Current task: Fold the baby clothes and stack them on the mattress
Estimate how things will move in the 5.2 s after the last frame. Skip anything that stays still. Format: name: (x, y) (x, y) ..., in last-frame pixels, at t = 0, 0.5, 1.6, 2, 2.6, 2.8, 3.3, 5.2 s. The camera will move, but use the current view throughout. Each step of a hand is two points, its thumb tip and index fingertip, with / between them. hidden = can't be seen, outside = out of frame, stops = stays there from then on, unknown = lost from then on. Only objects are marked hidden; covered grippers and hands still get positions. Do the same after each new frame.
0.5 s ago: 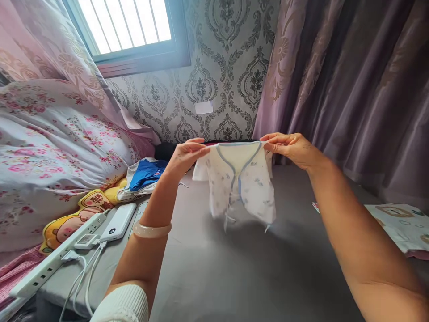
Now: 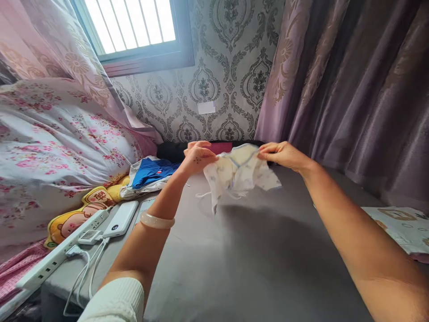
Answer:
white baby shirt with blue trim: (237, 174) (237, 176) (237, 228) (235, 236) (235, 225) (236, 218) (236, 212) (236, 207)
left hand: (215, 152)/(214, 153) (213, 150)/(211, 152) (189, 178)/(190, 177) (213, 189)/(212, 193) (214, 190)/(215, 192) (216, 187)/(216, 189) (220, 184)/(220, 185) unknown
right hand: (258, 154)/(257, 156) (260, 151)/(259, 153) (285, 179)/(275, 174) (255, 189)/(255, 193) (248, 190)/(248, 194) (248, 187)/(248, 191) (246, 185)/(246, 186) (291, 195)/(290, 193)

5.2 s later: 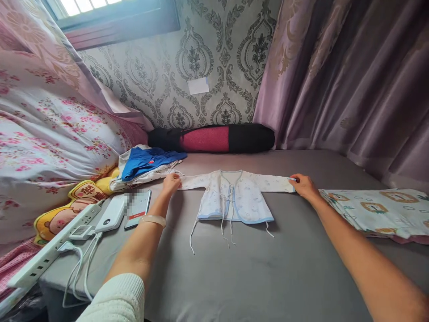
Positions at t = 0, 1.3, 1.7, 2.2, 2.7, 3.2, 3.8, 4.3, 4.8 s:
right hand: (291, 181)/(289, 179) (262, 214)/(263, 209) (268, 217)/(268, 211) (263, 218)/(248, 207) (243, 207)/(244, 212) (239, 195)/(239, 200) (230, 211)/(227, 216) (263, 210)/(265, 207) (267, 213)/(266, 212)

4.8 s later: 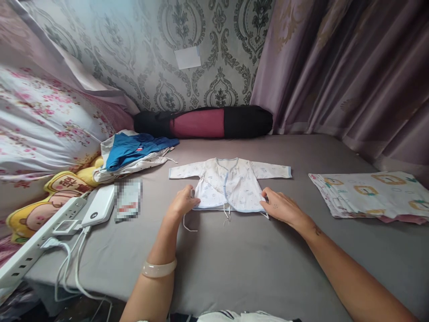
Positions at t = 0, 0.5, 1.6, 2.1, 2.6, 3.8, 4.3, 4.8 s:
left hand: (198, 199)/(196, 192) (228, 194)/(225, 199) (224, 193)/(223, 197) (222, 194)/(223, 198) (222, 195)/(222, 195) (233, 201)/(233, 189) (231, 196)/(219, 183) (230, 193)/(218, 183)
right hand: (264, 200)/(263, 198) (244, 176)/(239, 172) (226, 171)/(227, 171) (229, 164)/(226, 168) (231, 167)/(230, 165) (233, 166)/(234, 160) (213, 159)/(212, 161) (214, 158)/(212, 158)

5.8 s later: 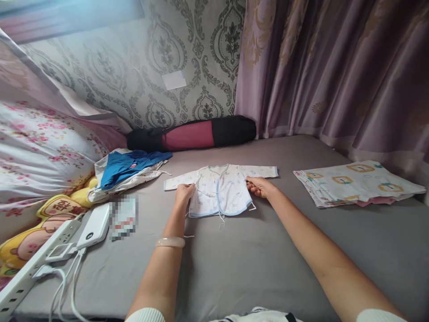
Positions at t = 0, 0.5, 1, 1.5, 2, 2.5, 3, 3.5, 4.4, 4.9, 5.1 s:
left hand: (194, 185)/(194, 191) (194, 186)/(193, 189) (203, 189)/(202, 185) (216, 198)/(216, 190) (220, 180)/(224, 174) (219, 179)/(223, 175) (233, 188)/(235, 185) (233, 187)/(235, 185) (246, 177)/(240, 172) stops
right hand: (246, 178)/(247, 184) (249, 179)/(249, 182) (237, 183)/(238, 179) (224, 197)/(224, 184) (221, 200)/(221, 187) (222, 200)/(222, 187) (253, 158)/(253, 159) (271, 163)/(268, 162) (270, 170)/(270, 170) (261, 151)/(260, 153) (250, 153)/(250, 155)

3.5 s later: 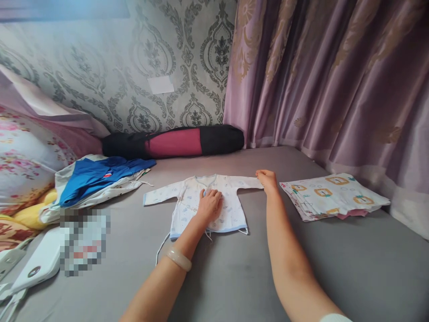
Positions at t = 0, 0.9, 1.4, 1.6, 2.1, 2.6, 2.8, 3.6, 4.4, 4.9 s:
left hand: (220, 199)/(222, 198) (234, 189)/(228, 183) (237, 191)/(229, 180) (236, 190)/(229, 181) (202, 202)/(201, 194) (201, 207)/(200, 201) (201, 206)/(200, 201) (200, 207)/(198, 200) (207, 195)/(208, 189) (209, 197)/(208, 189)
right hand: (258, 174)/(255, 172) (257, 180)/(257, 181) (249, 163)/(248, 165) (238, 164)/(238, 166) (222, 171)/(224, 173) unknown

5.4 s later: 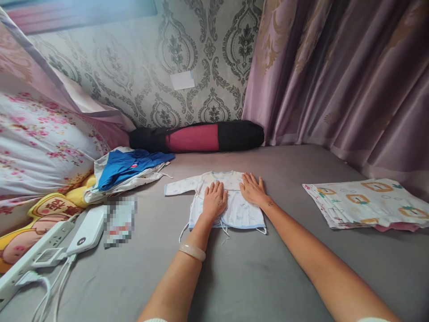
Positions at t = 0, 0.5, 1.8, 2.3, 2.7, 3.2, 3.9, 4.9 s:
left hand: (226, 192)/(224, 184) (226, 193)/(222, 185) (170, 187)/(165, 188) (167, 189)/(168, 188) (167, 173)/(168, 174) (187, 159)/(187, 161) (214, 169)/(214, 170) (209, 178)/(212, 175)
right hand: (241, 184)/(243, 175) (240, 183)/(242, 176) (203, 187)/(202, 178) (202, 189)/(201, 181) (200, 190)/(201, 181) (209, 179)/(206, 175) (232, 173)/(229, 175) (236, 173)/(231, 176)

